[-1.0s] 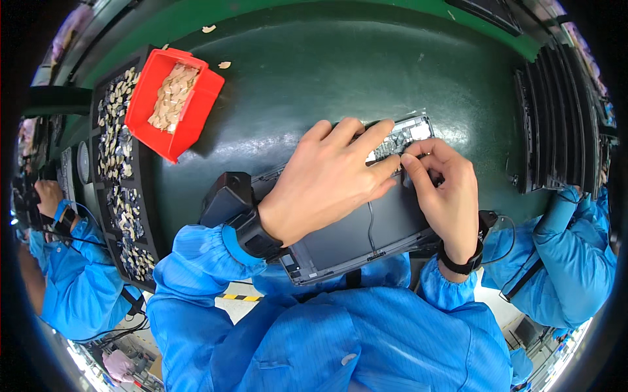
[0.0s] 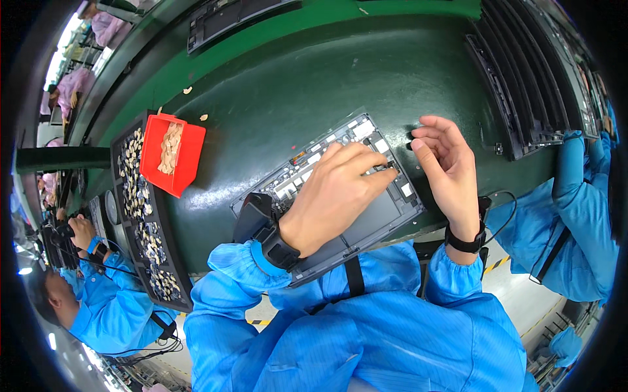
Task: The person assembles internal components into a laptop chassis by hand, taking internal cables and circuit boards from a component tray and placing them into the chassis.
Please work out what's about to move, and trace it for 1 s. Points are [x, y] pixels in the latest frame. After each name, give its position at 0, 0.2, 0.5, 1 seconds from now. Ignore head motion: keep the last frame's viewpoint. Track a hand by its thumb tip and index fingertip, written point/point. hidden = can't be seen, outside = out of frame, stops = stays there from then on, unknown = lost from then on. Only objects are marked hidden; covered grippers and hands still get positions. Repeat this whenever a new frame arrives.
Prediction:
left hand: [380, 187]/[388, 175] [382, 186]/[390, 175] [382, 181]/[390, 169] [392, 199]/[384, 157]
right hand: [414, 144]/[420, 121] [414, 145]/[418, 123] [413, 162]/[407, 141] [403, 174]/[406, 159]

